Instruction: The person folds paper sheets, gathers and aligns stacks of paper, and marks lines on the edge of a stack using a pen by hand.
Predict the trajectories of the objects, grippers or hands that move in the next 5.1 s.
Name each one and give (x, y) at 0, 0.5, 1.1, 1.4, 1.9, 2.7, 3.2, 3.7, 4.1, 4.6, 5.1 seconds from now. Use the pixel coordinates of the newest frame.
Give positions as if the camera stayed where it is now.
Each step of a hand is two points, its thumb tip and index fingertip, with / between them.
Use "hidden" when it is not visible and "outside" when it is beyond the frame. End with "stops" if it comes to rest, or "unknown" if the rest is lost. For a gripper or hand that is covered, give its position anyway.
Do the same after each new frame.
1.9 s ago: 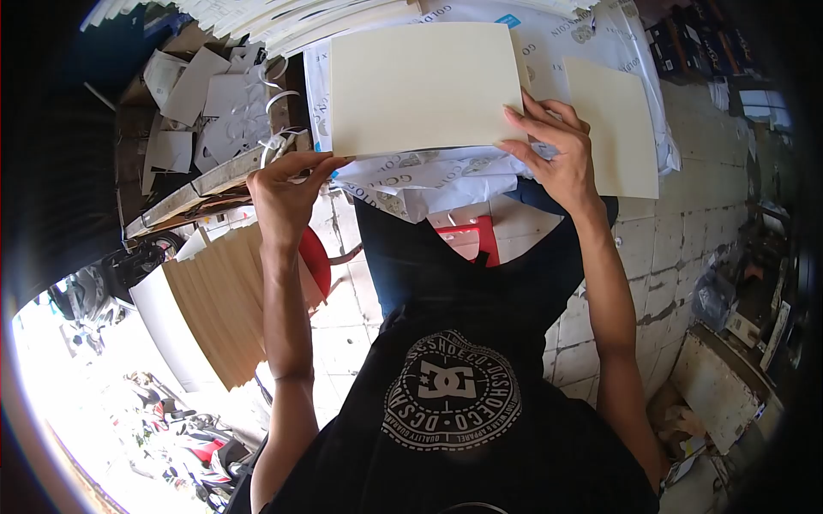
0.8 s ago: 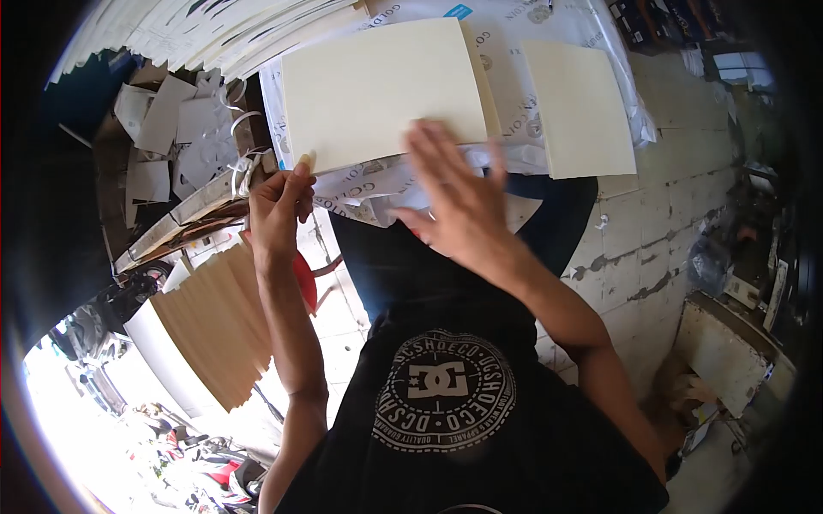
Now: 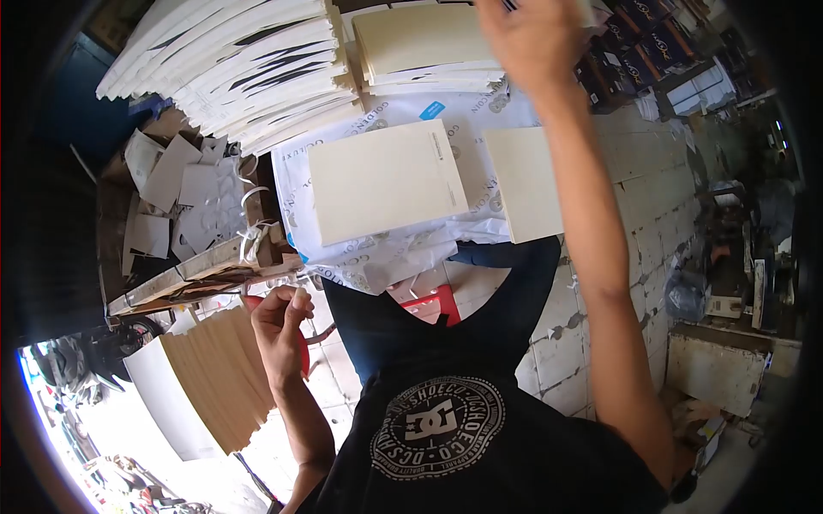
cream paper sheet: (527, 182) (534, 181) (568, 171) (554, 172) (461, 328) (443, 340) (516, 261) (445, 163) (532, 125) (388, 174) (385, 177)
white tape backing strip: hidden hidden hidden hidden hidden (461, 294) (356, 244) hidden hidden hidden hidden
left hand: (300, 294)/(306, 301) (343, 279)/(343, 282) (609, 350)/(620, 316) (553, 347)/(561, 315) (488, 280)/(489, 272) (463, 307)/(459, 286) (269, 256)/(264, 252) (325, 252)/(318, 249) (326, 246)/(321, 249) (341, 257)/(332, 254) (339, 259)/(334, 254)
right hand: outside (570, 194)/(591, 200) (644, 190)/(630, 196) (605, 189)/(607, 187) (517, 288)/(507, 275) (469, 299)/(464, 292) (607, 283)/(596, 280) (511, 214)/(501, 192) (520, 212)/(509, 192) (466, 176)/(465, 165) (458, 177)/(459, 166)

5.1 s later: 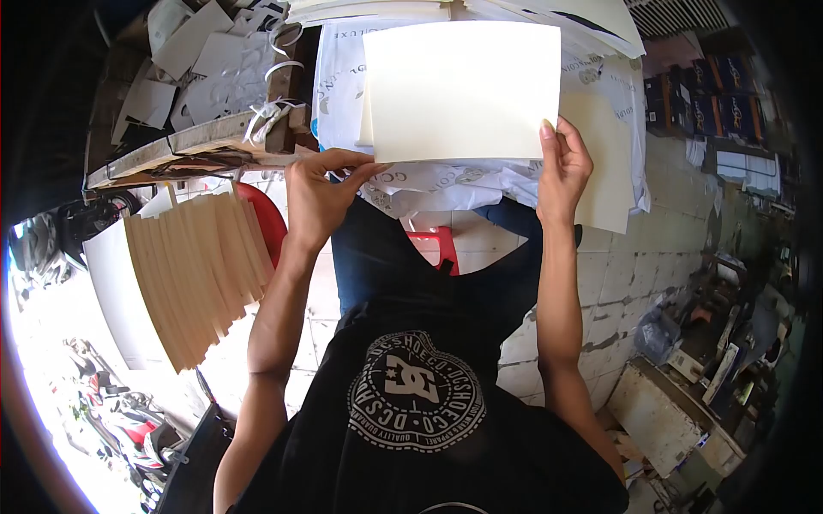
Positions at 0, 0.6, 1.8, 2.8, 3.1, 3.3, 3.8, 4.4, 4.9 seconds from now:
cream paper sheet: (463, 93) (462, 92) (463, 96) (468, 106) (466, 103) (463, 114) hidden hidden hidden
cream book block with printed text: hidden hidden hidden hidden hidden (448, 122) (453, 78) (442, 94) (431, 91)
cream paper sheet: (602, 164) (602, 164) (602, 164) (602, 164) (602, 164) (602, 164) (602, 164) (659, 175) (471, 281)
left hand: (374, 166)/(370, 158) (375, 166)/(371, 158) (378, 148)/(376, 168) (378, 151)/(378, 172) (380, 157)/(376, 178) (349, 163)/(365, 184) (402, 138)/(405, 169) (340, 138)/(319, 157) (506, 258)/(524, 229)
right hand: (543, 127)/(546, 117) (542, 126)/(545, 114) (538, 131)/(546, 142) (416, 219)/(456, 155) (507, 171)/(564, 134) (408, 209)/(448, 126) (607, 150)/(638, 152) (687, 242)/(688, 239) (554, 273)/(553, 256)

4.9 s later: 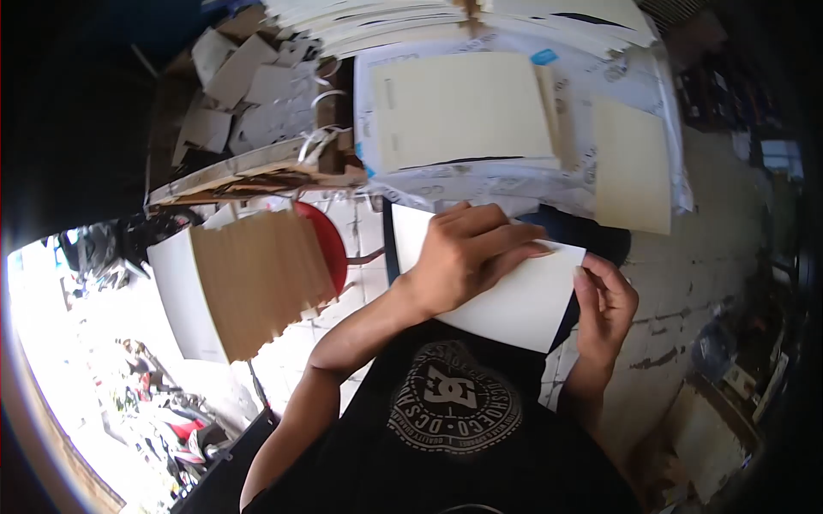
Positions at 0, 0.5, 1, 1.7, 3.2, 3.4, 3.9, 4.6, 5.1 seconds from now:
cream book block with printed text: (459, 109) (459, 109) (459, 109) hidden hidden hidden hidden hidden (468, 127)
cream paper sheet: (502, 285) (466, 282) (649, 156) (461, 110) (452, 108) (452, 109) (452, 108) (458, 108) (447, 117)
left hand: (528, 259)/(540, 229) (530, 276)/(531, 254) (259, 105)/(228, 118) (387, 126)/(384, 144) (389, 134)/(381, 144) (392, 134)/(383, 143) (391, 135)/(380, 144) (389, 164)/(397, 186) (393, 174)/(405, 203)
right hand: (579, 274)/(578, 257) (533, 265)/(535, 257) (734, 278)/(751, 248) (538, 128)/(548, 126) (535, 136)/(556, 144) (536, 136)/(556, 142) (537, 136)/(557, 142) (411, 204)/(409, 153) (481, 167)/(498, 112)

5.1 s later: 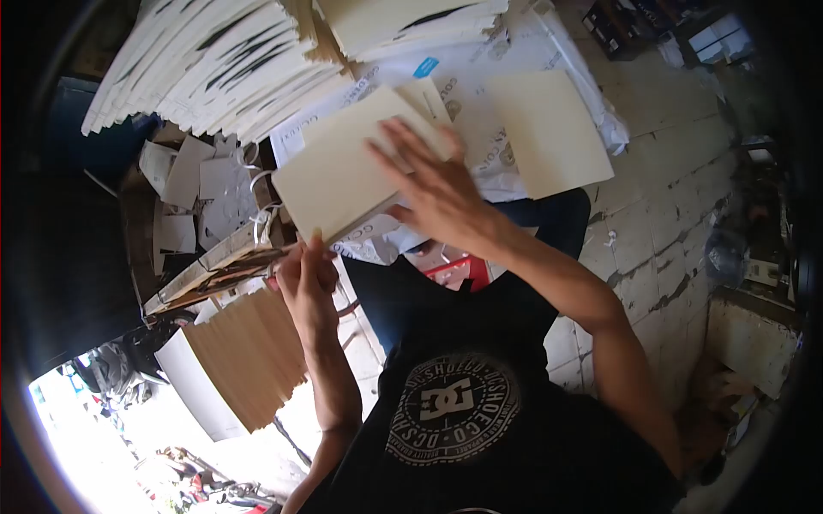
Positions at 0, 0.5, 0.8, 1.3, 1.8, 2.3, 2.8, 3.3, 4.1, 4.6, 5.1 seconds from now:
cream paper sheet: (356, 162) outside stops
cream paper sheet: (550, 131) (550, 131) (550, 131) (555, 130) (522, 283) (444, 289) (576, 169) (503, 84) (370, 142) (362, 149) (361, 151)
white tape backing strip: hidden hidden hidden hidden hidden (478, 249) (272, 215) hidden hidden hidden hidden
left hand: (309, 237)/(331, 255) (310, 286)/(317, 284) (318, 289)/(324, 287) (396, 257)/(393, 249) (599, 296)/(582, 255) (468, 264)/(468, 240) (226, 220)/(220, 221) (317, 212)/(315, 214) (335, 236)/(326, 232) (332, 233)/(325, 230) (330, 232)/(326, 228)

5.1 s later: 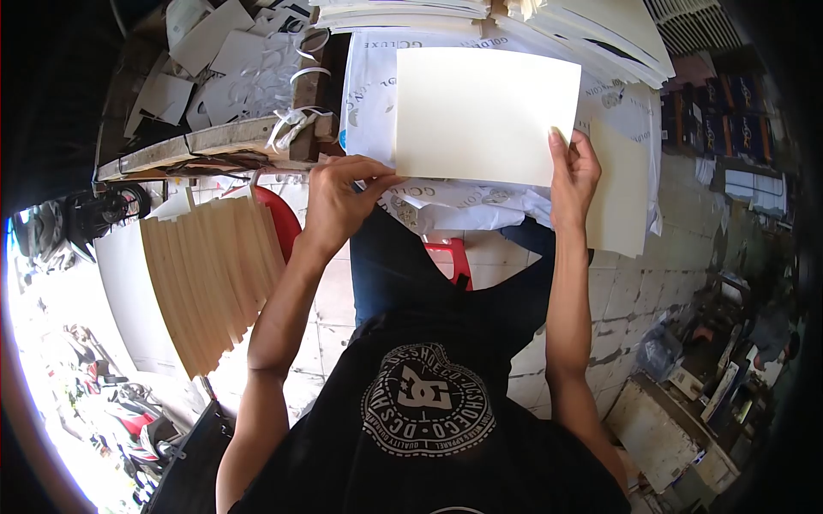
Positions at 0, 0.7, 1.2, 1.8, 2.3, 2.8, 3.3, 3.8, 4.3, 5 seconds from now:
cream paper sheet: (485, 116) (486, 117) (486, 119) (481, 124) (491, 124) (526, 119) hidden hidden hidden hidden
cream book block with printed text: hidden hidden hidden hidden hidden (504, 122) (449, 115) (456, 120) stops
cream paper sheet: (617, 193) (617, 193) (617, 193) (617, 193) (617, 193) (617, 193) (617, 193) (645, 234) (486, 295) (618, 249)
white tape backing strip: hidden hidden hidden hidden hidden hidden hidden hidden (538, 273) (307, 76)
left hand: (395, 178)/(391, 172) (406, 171)/(395, 179) (403, 170)/(393, 180) (403, 170)/(394, 179) (404, 171)/(394, 179) (405, 151)/(412, 142) (401, 140)/(375, 143) (618, 348)/(648, 280) (520, 277)/(535, 269) (266, 102)/(242, 94)
right hand: (553, 133)/(551, 130) (551, 135)/(560, 145) (547, 135)/(558, 147) (549, 139)/(573, 136) (499, 217)/(545, 168) (459, 163)/(475, 138) (628, 206)/(664, 212) (672, 344)/(684, 341) (535, 287)/(535, 275) (685, 344)/(677, 320)

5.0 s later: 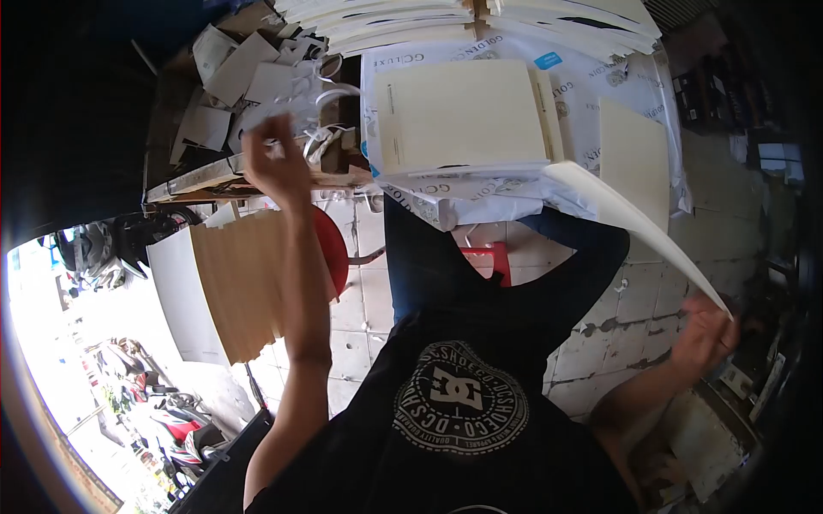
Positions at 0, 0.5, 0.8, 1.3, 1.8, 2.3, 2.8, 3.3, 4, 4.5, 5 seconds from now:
cream book block with printed text: (460, 116) hidden hidden hidden hidden hidden hidden hidden hidden (466, 123) outside
cream paper sheet: (637, 225) (459, 83) (459, 108) (460, 110) (460, 111) (459, 113) (460, 114) (460, 115) (463, 116) (480, 110) outside
left hand: (289, 123)/(268, 118) (377, 132)/(380, 152) (394, 140)/(386, 162) (395, 142)/(390, 164) (398, 142)/(392, 163) (396, 142)/(387, 162) (392, 179)/(380, 165) (389, 177)/(382, 169) (395, 167)/(396, 189) (357, 223)/(377, 225) (368, 232)/(372, 232)
right hand: (717, 321)/(707, 296) (552, 129)/(554, 140) (537, 127)/(551, 132) (532, 130)/(545, 134) (532, 134)/(545, 135) (531, 159)/(534, 133) (529, 161)/(533, 132) (527, 162)/(533, 132) (451, 212)/(475, 163) (531, 113)/(518, 85) outside

